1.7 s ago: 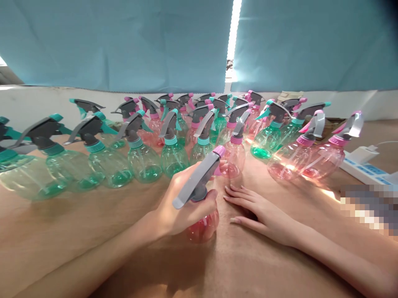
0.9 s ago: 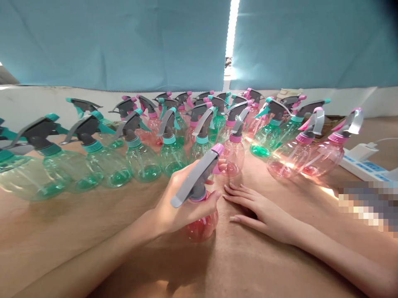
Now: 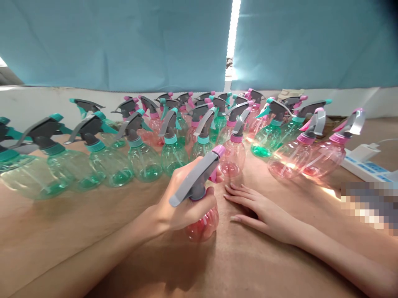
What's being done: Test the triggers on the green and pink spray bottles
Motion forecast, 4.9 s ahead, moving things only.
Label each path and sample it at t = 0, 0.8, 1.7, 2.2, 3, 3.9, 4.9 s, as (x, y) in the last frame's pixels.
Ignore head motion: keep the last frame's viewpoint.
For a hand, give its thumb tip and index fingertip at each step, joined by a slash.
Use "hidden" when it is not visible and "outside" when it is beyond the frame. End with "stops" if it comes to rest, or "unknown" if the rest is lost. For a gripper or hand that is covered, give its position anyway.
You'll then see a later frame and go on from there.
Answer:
pink spray bottle with grey trigger head: (200, 203) (202, 202) (203, 201) (205, 202) (258, 199) (276, 159) (262, 145)
left hand: (207, 189)/(217, 184) (216, 190)/(211, 187) (218, 187)/(219, 176) (218, 187)/(223, 182) (286, 188)/(281, 163) (253, 195)/(249, 176) (263, 223)/(258, 195)
right hand: (234, 221)/(223, 195) (235, 221)/(223, 195) (234, 221)/(224, 195) (233, 221)/(224, 196) (275, 251)/(260, 189) (274, 177)/(278, 159) (256, 153)/(262, 142)

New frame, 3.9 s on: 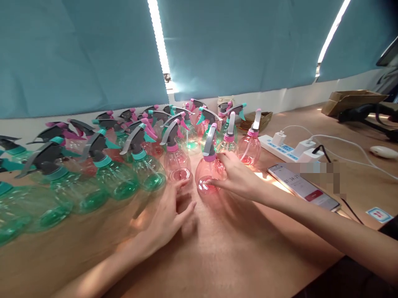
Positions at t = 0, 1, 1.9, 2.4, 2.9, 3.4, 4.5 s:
pink spray bottle with grey trigger head: (209, 164) (202, 152) stops
pink spray bottle with grey trigger head: (228, 144) (228, 144) (228, 144) (228, 144) (228, 144) (233, 150) (120, 229)
left hand: (193, 201)/(190, 184) (207, 224)/(205, 198) (203, 219)/(202, 198) (203, 219)/(202, 198) (200, 209)/(202, 199) (208, 200)/(210, 194) (135, 206)/(142, 184)
right hand: (208, 180)/(211, 163) (197, 161)/(202, 150) (196, 151)/(209, 139) (194, 153)/(206, 148) (226, 145)/(235, 137) (224, 150)/(236, 150) (163, 248)/(160, 205)

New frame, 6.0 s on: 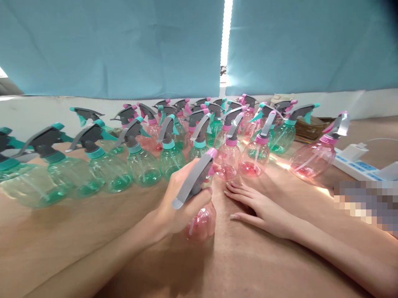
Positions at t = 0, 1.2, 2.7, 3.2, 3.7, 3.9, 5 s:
pink spray bottle with grey trigger head: hidden (200, 200) (206, 194) stops
right hand: (233, 219)/(224, 192) (234, 217)/(224, 192) (234, 218)/(224, 192) (234, 218)/(224, 191) (234, 218)/(224, 192) (234, 217)/(225, 192) (234, 211)/(228, 190)

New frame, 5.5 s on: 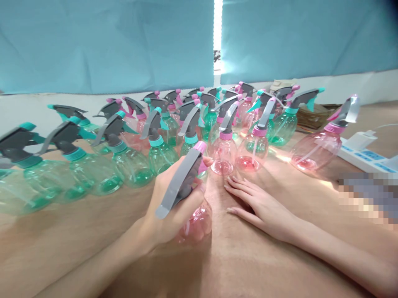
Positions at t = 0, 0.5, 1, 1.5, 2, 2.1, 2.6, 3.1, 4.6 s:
left hand: (201, 188)/(209, 164) (197, 193)/(205, 183) (201, 188)/(212, 176) (200, 189)/(212, 167) (201, 189)/(210, 171) (200, 188)/(206, 176) (195, 191)/(203, 181) unknown

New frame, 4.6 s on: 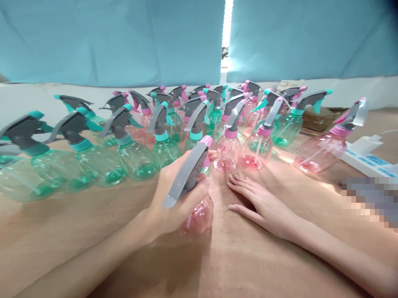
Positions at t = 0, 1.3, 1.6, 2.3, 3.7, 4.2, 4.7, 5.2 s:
pink spray bottle with grey trigger head: (193, 193) (192, 199) (198, 207) (219, 204) (294, 134) (293, 133) (292, 136) (292, 136)
pink spray bottle with grey trigger head: (330, 143) (330, 143) (330, 143) (330, 143) (330, 143) (330, 143) (330, 143) outside
left hand: (205, 180)/(200, 179) (202, 183)/(197, 185) (202, 189)/(201, 188) (237, 183)/(239, 168) (284, 208)/(278, 188) (281, 209)/(278, 190) (281, 201)/(276, 184) (284, 199)/(286, 188)
right hand: (232, 208)/(226, 184) (232, 208)/(227, 184) (230, 209)/(226, 187) (231, 257)/(223, 191) (281, 146)/(294, 136) (280, 147)/(294, 133) (343, 134)/(352, 129) (327, 138)/(331, 137)

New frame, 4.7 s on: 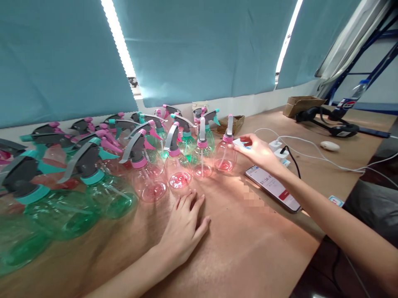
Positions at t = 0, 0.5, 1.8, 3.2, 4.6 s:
pink spray bottle with grey trigger head: (227, 147) (232, 149) outside hidden outside
left hand: (207, 217)/(204, 199) (205, 215)/(208, 202) outside/(59, 256) unknown
right hand: (230, 146)/(237, 140) (223, 151)/(227, 149) outside (127, 284)/(123, 248) (135, 273)/(133, 236)

